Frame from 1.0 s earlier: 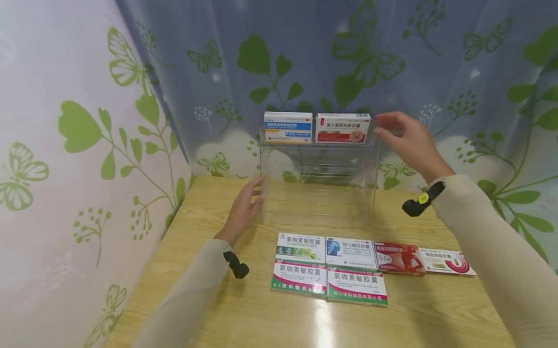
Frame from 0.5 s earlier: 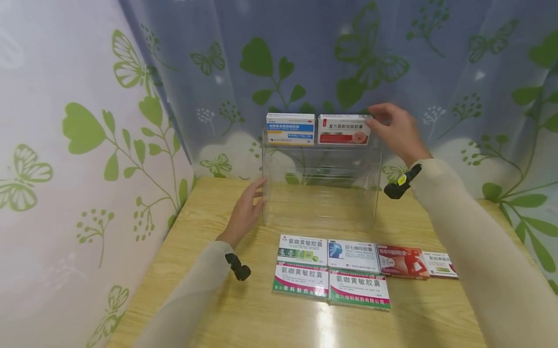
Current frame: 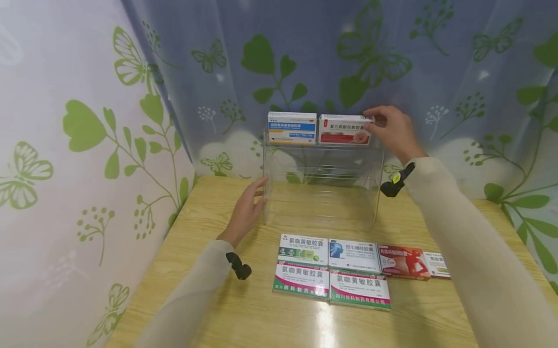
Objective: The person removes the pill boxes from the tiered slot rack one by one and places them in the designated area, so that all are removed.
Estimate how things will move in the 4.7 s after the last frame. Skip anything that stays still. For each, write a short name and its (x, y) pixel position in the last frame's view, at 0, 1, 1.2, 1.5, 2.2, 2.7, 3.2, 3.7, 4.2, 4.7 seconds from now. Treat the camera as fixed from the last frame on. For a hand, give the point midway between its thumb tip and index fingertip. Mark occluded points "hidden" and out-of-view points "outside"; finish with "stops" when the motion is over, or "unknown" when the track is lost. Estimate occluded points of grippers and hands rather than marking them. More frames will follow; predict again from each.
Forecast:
red and white pill box: (345, 130) (417, 190) (428, 241) (432, 285) (425, 296) (408, 293) stops
right hand: (360, 122) (438, 183) (447, 225) (444, 263) (437, 280) (442, 270) (430, 196) (364, 132) (317, 118) (314, 117)

